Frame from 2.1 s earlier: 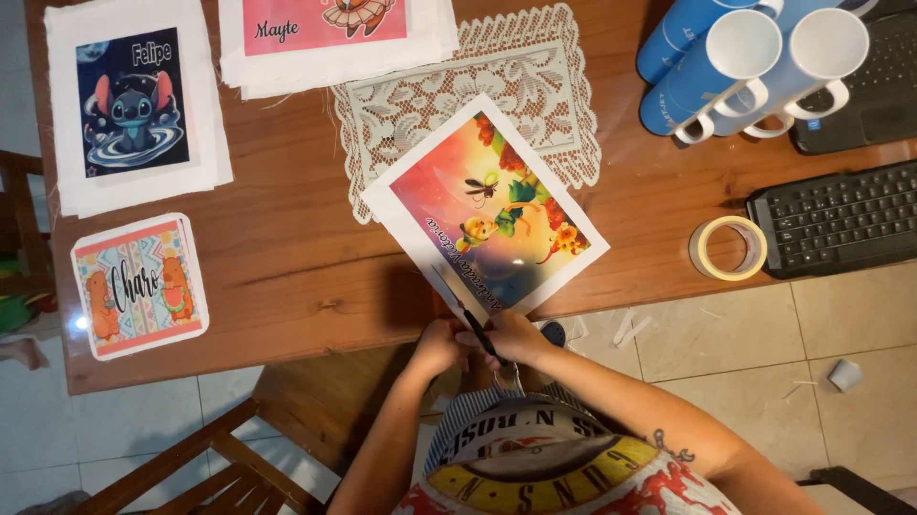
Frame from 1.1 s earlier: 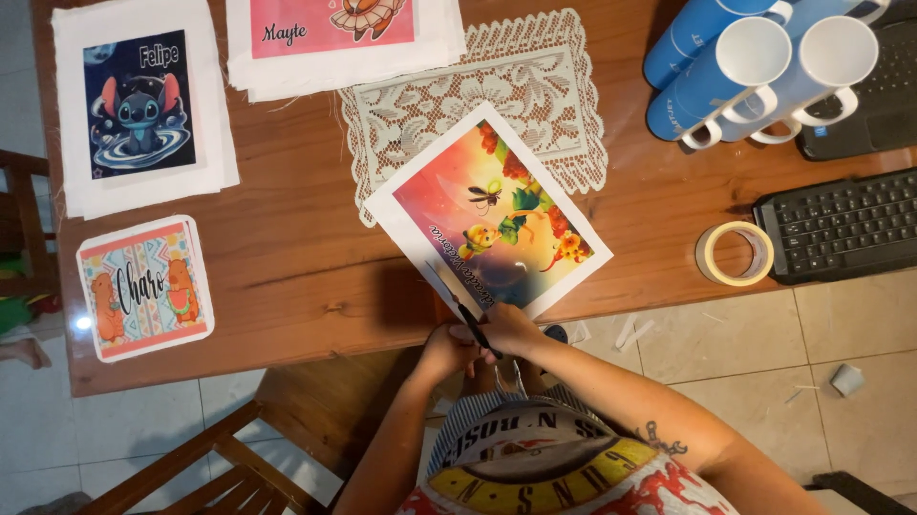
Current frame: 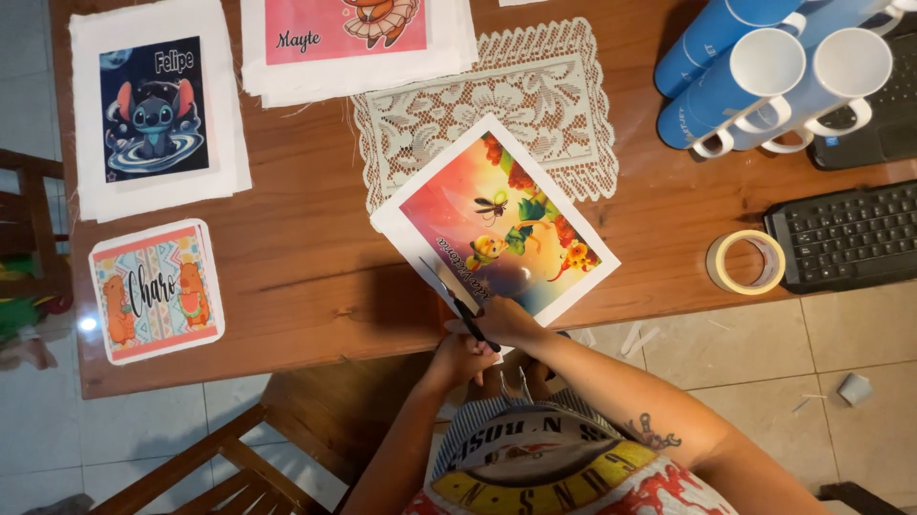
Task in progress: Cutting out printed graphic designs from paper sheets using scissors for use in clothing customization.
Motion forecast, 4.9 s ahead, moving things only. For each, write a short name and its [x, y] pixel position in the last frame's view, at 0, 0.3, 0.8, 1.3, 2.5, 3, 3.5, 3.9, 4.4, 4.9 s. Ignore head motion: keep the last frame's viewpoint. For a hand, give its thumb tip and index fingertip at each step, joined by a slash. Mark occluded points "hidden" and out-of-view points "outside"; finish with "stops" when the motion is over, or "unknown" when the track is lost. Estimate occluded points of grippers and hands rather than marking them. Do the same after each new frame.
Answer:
black-handled scissors: [460, 306] [456, 302] [449, 296] [444, 289] [430, 279] [423, 273] [416, 269] [410, 265] [405, 260] [396, 257]
right hand: [465, 327]/[477, 342] [462, 323]/[473, 337] [451, 317]/[471, 332] [452, 310]/[461, 329] [438, 303]/[449, 317] [431, 299]/[443, 318] [426, 292]/[432, 311] [417, 288]/[425, 298] [414, 285]/[422, 301] [405, 279]/[408, 283]

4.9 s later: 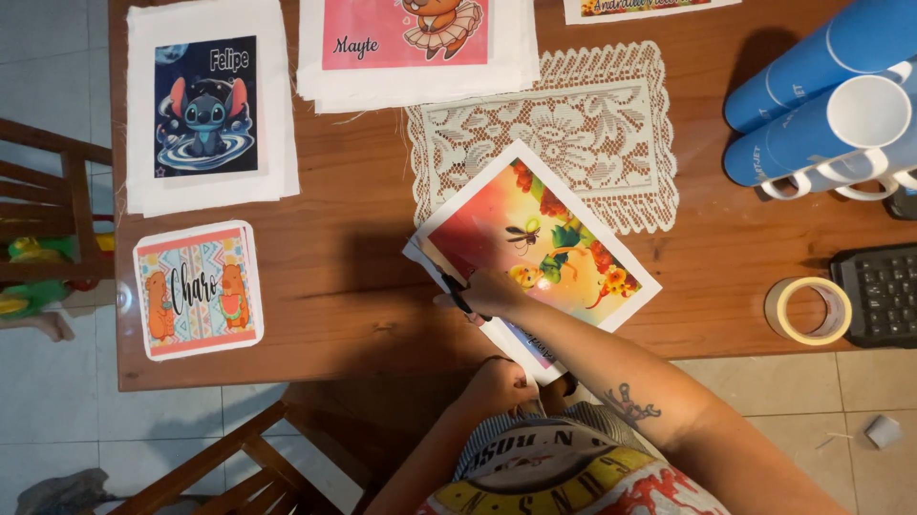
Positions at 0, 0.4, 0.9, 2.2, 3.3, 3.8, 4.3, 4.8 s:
black-handled scissors: [449, 280] [443, 278] [437, 273] [570, 388] [822, 406] [814, 413] [782, 406] [686, 401]
large fairy print sheet: [532, 260] [531, 260] [532, 259] [531, 265] [491, 262] [539, 243] [540, 236] [530, 248]
left hand: [538, 391]/[518, 401] [538, 388]/[517, 396] [539, 387]/[515, 395] [547, 399]/[539, 403] [523, 312]/[511, 278] [499, 314]/[564, 283] [594, 343]/[599, 310] [497, 351]/[497, 340]
right hand: [456, 304]/[458, 308] [456, 301]/[461, 313] [452, 292]/[452, 304] [568, 424]/[580, 415] [785, 414]/[801, 398] [776, 421]/[787, 406] [750, 419]/[760, 400] [672, 427]/[674, 417]

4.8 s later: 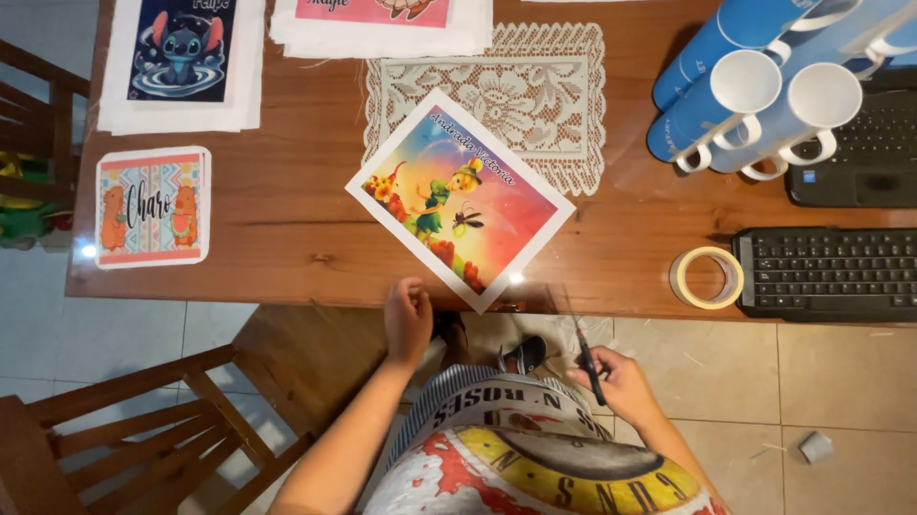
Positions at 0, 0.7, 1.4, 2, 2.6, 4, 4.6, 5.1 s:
black-handled scissors: [586, 353] [600, 341] [486, 245] [491, 245] [525, 277] [527, 299] [526, 298] [549, 255]
large fairy print sheet: [460, 199] [466, 216] [443, 253] [454, 255] [457, 279] [463, 317] [464, 315] [477, 280]
left hand: [419, 292]/[421, 283] [471, 286]/[484, 277] [421, 201]/[431, 219] [430, 221]/[445, 225] [454, 250]/[449, 257] [460, 296]/[435, 288] [468, 291]/[435, 291] [457, 305]/[466, 267]
right hand: [569, 375]/[575, 370] [581, 363]/[599, 370] [469, 302]/[512, 270] [479, 294]/[537, 278] [514, 323]/[582, 312] [514, 352]/[585, 330] [519, 345]/[583, 335] [500, 297]/[522, 297]

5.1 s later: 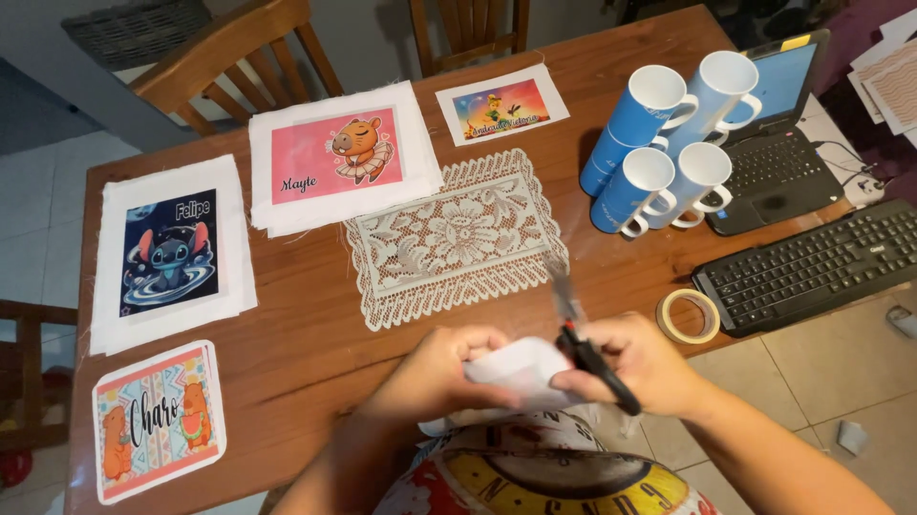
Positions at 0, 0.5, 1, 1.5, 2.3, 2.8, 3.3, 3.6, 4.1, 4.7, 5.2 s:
black-handled scissors: [579, 340] [773, 311] [646, 378] [562, 375] [581, 380] [583, 388] [584, 392] [588, 393] [583, 398] [589, 362] [667, 348]
large fairy print sheet: [516, 379] [556, 356] [483, 376] [497, 412] [506, 417] [497, 419] [499, 424] [502, 427] [508, 432] [523, 411] [527, 357]
left hand: [520, 408]/[511, 372] [426, 341]/[432, 341] [499, 355]/[509, 354] [521, 392]/[535, 395] [530, 400]/[520, 408] [519, 402]/[524, 396] [525, 407]/[523, 404] [525, 412]/[519, 409] [537, 419]/[516, 428] [529, 428]/[530, 368] [452, 348]/[457, 335]
right hand: [553, 389]/[570, 382] [709, 352]/[723, 364] [620, 417]/[637, 372] [567, 429]/[612, 390] [592, 434]/[647, 400] [598, 442]/[651, 406] [601, 447]/[653, 409] [607, 439]/[663, 408] [602, 437]/[660, 407] [565, 405]/[598, 401] [644, 379]/[651, 378]

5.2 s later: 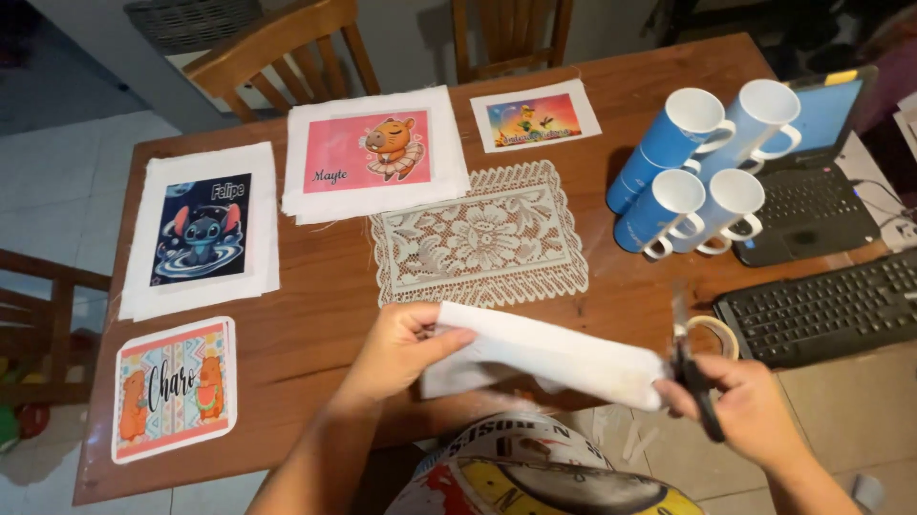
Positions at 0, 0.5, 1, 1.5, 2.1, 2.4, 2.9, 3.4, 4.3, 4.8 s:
black-handled scissors: [683, 363] [591, 386] [594, 388] [607, 397] [607, 405] [605, 405] [603, 408] [595, 374] [668, 373] [592, 385]
large fairy print sheet: [542, 358] [512, 409] [532, 409] [523, 417] [524, 431] [531, 435] [543, 440] [540, 424] [501, 360] [531, 415]
left hand: [470, 339]/[476, 327] [557, 374]/[577, 381] [548, 391]/[560, 382] [540, 398]/[548, 394] [541, 413]/[535, 406] [547, 416]/[536, 412] [556, 420]/[544, 419] [563, 404]/[554, 365] [503, 341]/[513, 337] [552, 397]/[560, 397]
right hand: [657, 392]/[665, 393] [589, 446]/[639, 411] [601, 444]/[657, 418] [621, 452]/[673, 427] [624, 457]/[672, 431] [626, 455]/[675, 430] [623, 450]/[682, 430] [568, 423]/[608, 419] [651, 424]/[692, 406] [595, 443]/[645, 408]

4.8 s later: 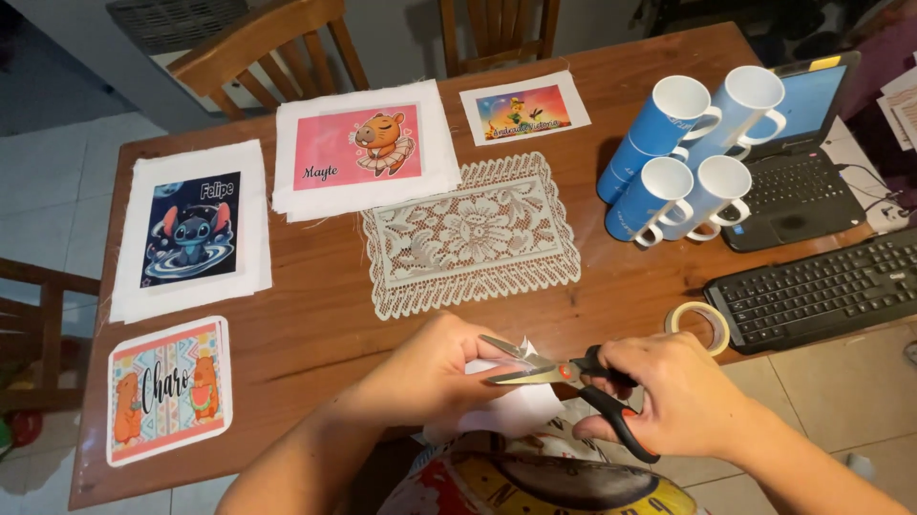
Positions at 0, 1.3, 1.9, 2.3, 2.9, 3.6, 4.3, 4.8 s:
black-handled scissors: [572, 373] [584, 384] [592, 387] [595, 386] [591, 388] [580, 387] [590, 315] [564, 345]
large fairy print sheet: [509, 403] [523, 411] [515, 416] [518, 418] [524, 420] [525, 425] [398, 386] [218, 407]
left hand: [527, 385]/[538, 386] [526, 396]/[539, 392] [523, 388]/[537, 390] [529, 391]/[525, 401] [532, 402]/[516, 411] [539, 401]/[507, 417] [366, 345]/[372, 339] [103, 357]/[105, 351]
right hand: [575, 431]/[624, 394] [597, 444]/[656, 409] [606, 433]/[662, 413] [613, 431]/[668, 408] [612, 431]/[668, 406] [596, 429]/[650, 409] [581, 348]/[614, 352] [547, 366]/[542, 331]

